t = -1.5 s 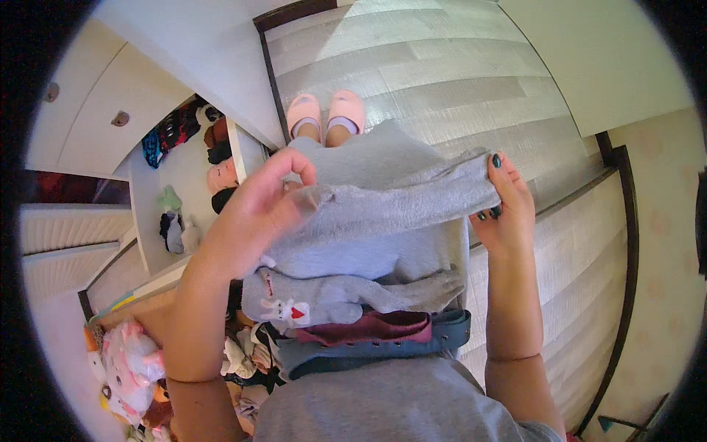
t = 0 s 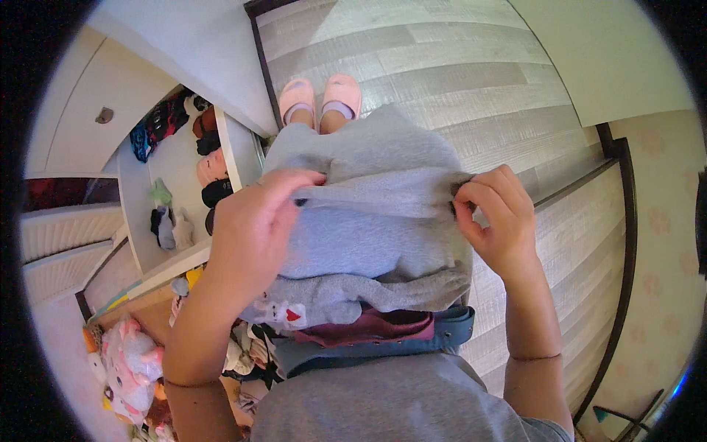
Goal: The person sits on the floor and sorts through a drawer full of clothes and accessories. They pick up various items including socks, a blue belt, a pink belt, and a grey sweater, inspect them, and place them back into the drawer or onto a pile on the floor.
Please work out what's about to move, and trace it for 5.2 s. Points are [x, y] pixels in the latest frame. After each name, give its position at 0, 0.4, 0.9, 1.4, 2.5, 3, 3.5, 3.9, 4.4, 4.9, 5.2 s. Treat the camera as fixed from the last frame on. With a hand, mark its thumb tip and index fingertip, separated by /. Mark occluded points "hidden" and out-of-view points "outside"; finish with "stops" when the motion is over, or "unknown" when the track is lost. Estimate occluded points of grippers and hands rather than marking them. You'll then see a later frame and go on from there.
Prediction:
grey sock with bunny print: [365, 194] [354, 203] [377, 195] [377, 210] [362, 211] [362, 211] [393, 184] hidden hidden hidden hidden
grey sock with bunny print: [348, 296] [348, 296] [348, 296] [348, 296] [361, 297] [377, 205] [387, 224] [436, 225] [437, 215] [427, 205] [427, 202]
left hand: [296, 204]/[302, 183] [274, 210]/[276, 183] [338, 236]/[363, 207] [335, 270]/[366, 262] [216, 304]/[210, 279] [316, 233]/[317, 211] [337, 285]/[345, 267] [448, 179]/[449, 164] [441, 165]/[435, 151] [425, 136]/[411, 130] [439, 191]/[427, 177]
right hand: [464, 206]/[471, 196] [476, 184]/[482, 177] [477, 156]/[481, 157] [483, 145]/[489, 149] [516, 263]/[514, 250] [504, 205]/[502, 183] [503, 188]/[505, 156] [490, 193]/[505, 156] [453, 191]/[464, 187] [477, 198]/[487, 192] [525, 160]/[525, 163]

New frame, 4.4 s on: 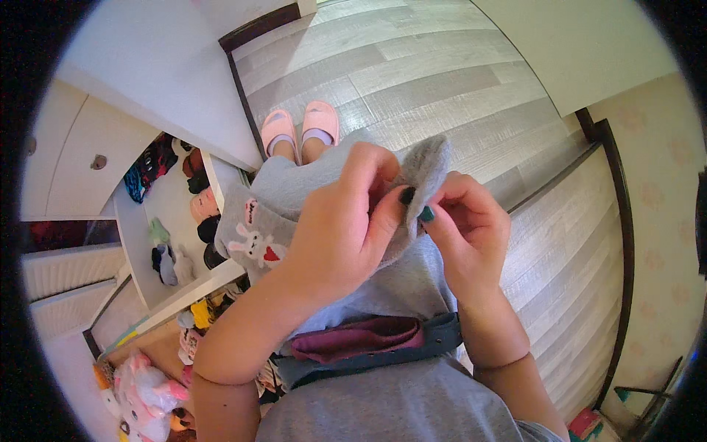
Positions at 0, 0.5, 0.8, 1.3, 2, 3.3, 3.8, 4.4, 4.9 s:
grey sock with bunny print: [398, 234] [388, 227] [391, 223] [356, 231] [332, 236] [337, 205] [173, 356] [181, 384] [231, 306]
left hand: [398, 188]/[390, 176] [381, 163]/[368, 160] [405, 210]/[391, 199] [289, 231]/[263, 220] [242, 214]/[248, 196] [391, 226]/[389, 133] [184, 235]/[144, 149] [108, 298]/[155, 111] [210, 213]/[154, 156]
right hand: [415, 209]/[426, 204] [440, 212]/[449, 205] [484, 168]/[486, 171] [467, 174]/[473, 171] [466, 176]/[472, 172] [528, 94]/[450, 29] [191, 115]/outside [218, 246]/[202, 333] [252, 226]/[229, 104]

